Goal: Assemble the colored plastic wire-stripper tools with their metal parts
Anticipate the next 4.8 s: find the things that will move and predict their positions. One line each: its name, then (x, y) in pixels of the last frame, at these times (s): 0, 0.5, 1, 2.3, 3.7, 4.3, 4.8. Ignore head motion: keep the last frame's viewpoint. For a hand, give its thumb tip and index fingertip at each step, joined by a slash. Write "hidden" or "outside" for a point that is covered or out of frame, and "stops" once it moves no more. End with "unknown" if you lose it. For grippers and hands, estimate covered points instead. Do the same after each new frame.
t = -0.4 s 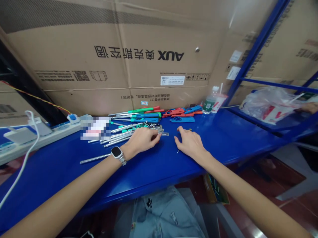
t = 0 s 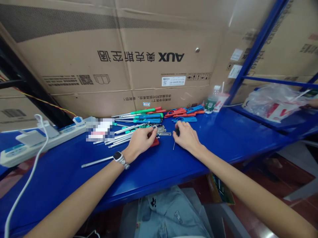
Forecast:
red plastic tool with green collar and metal rod: (151, 143) (151, 143) (151, 143) (151, 143) (151, 143) (147, 144) (144, 142)
black and yellow screwdriver: (177, 133) (173, 130) (129, 107) (135, 123) (144, 111) (157, 112) (149, 117)
left hand: (158, 129)/(149, 139) (142, 122)/(137, 134) (140, 130)/(139, 129) (131, 142)/(134, 141) (141, 134)/(141, 135) (158, 144)/(155, 139) (153, 145)/(149, 143)
right hand: (174, 131)/(174, 128) (172, 131)/(175, 118) (132, 111)/(138, 101) (137, 128)/(139, 127) (142, 116)/(147, 118) (152, 115)/(158, 117) (146, 122)/(152, 123)

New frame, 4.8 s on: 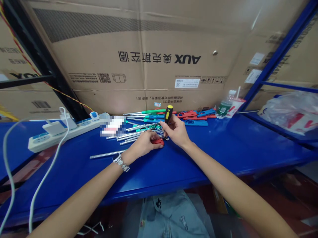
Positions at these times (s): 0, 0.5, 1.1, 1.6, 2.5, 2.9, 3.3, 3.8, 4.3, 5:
black and yellow screwdriver: (168, 117) (167, 120) (162, 119) (164, 118) (166, 119) (163, 120) (162, 121) (160, 120) (162, 118) (167, 120)
right hand: (160, 122)/(164, 123) (157, 126)/(162, 124) (157, 127)/(163, 126) (159, 125)/(159, 125) (154, 125)/(160, 120) (153, 128)/(164, 125) (157, 128)/(160, 127) (157, 128)/(160, 126) (159, 125)/(159, 125) (156, 124)/(165, 123)

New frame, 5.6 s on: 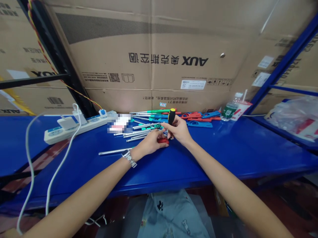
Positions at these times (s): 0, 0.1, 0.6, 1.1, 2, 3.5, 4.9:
red plastic tool with green collar and metal rod: (161, 141) (161, 141) (161, 141) (161, 141) (162, 141) (170, 135) (158, 112)
black and yellow screwdriver: (171, 119) (170, 119) (171, 119) (172, 119) (168, 120) hidden (187, 133)
left hand: (168, 145)/(165, 141) (169, 145)/(166, 141) (169, 145)/(165, 142) (169, 145)/(166, 141) (169, 145)/(165, 142) (167, 137)/(168, 133) (180, 116)/(180, 116)
right hand: (161, 124)/(168, 123) (162, 125)/(165, 122) (162, 125)/(169, 122) (162, 124)/(168, 122) (161, 126)/(172, 125) (171, 139)/(167, 132) (203, 124)/(195, 119)

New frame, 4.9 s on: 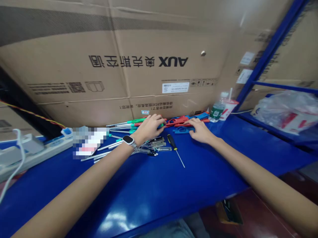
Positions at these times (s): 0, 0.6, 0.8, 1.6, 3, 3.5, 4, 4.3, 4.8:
red plastic tool with green collar and metal rod: (139, 124) (148, 124) stops
blue plastic handle shell: (184, 130) (184, 130) (183, 129) (132, 180) (119, 192) stops
thin metal part with wires and clear cylinder: hidden hidden hidden hidden hidden hidden (135, 149) (134, 144) (137, 143)
left hand: (164, 126)/(165, 125) (176, 133)/(178, 128) (176, 132)/(178, 129) (133, 177)/(134, 167) (126, 157)/(118, 170) (124, 149)/(125, 147) (122, 152)/(123, 151) (124, 148)/(124, 148) (126, 147)/(128, 146)
right hand: (192, 131)/(183, 125) (187, 134)/(182, 128) (186, 133)/(181, 128) (145, 173)/(136, 165) (156, 137)/(156, 131) (143, 134)/(141, 130) (144, 149)/(146, 147) (143, 142)/(144, 142) (149, 144)/(148, 144)

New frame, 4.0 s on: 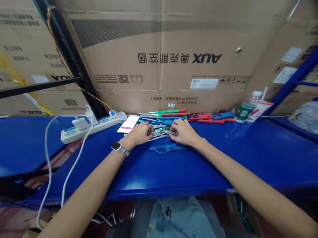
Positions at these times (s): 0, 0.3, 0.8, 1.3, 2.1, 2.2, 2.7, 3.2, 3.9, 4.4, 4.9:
thin metal part with wires and clear cylinder: (162, 134) (163, 128) (166, 128) (167, 125) (166, 126) (167, 126) (166, 127) (167, 132) (167, 130) stops
left hand: (151, 134)/(152, 134) (154, 131)/(154, 130) (158, 129)/(158, 129) (156, 127)/(159, 125) (157, 129)/(159, 127) (157, 129)/(159, 127) (157, 129)/(159, 127) (162, 134)/(165, 131) (164, 132)/(164, 131) (163, 133)/(170, 128) (162, 131)/(168, 127)
right hand: (170, 134)/(171, 133) (171, 128)/(171, 129) (175, 130)/(174, 131) (174, 126)/(174, 127) (174, 128)/(176, 128) (174, 127)/(176, 128) (174, 129)/(173, 128) (168, 134)/(167, 134) (167, 132)/(170, 133) (166, 132)/(170, 135) (169, 135)/(167, 125)

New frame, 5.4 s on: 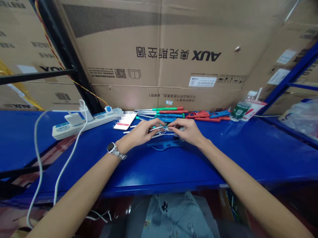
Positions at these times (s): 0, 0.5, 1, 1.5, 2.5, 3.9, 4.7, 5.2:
left hand: (161, 130)/(164, 127) (161, 130)/(162, 129) (159, 132)/(161, 132) (157, 129)/(159, 128) (161, 133)/(162, 133) (161, 136)/(161, 136) (164, 136)/(162, 135) (165, 135)/(161, 134)
right hand: (169, 127)/(167, 128) (171, 129)/(165, 129) (163, 135)/(161, 128) (171, 129)/(166, 129) (167, 127)/(171, 130) (165, 128)/(171, 125) (166, 126)/(175, 123) (166, 127)/(175, 125)

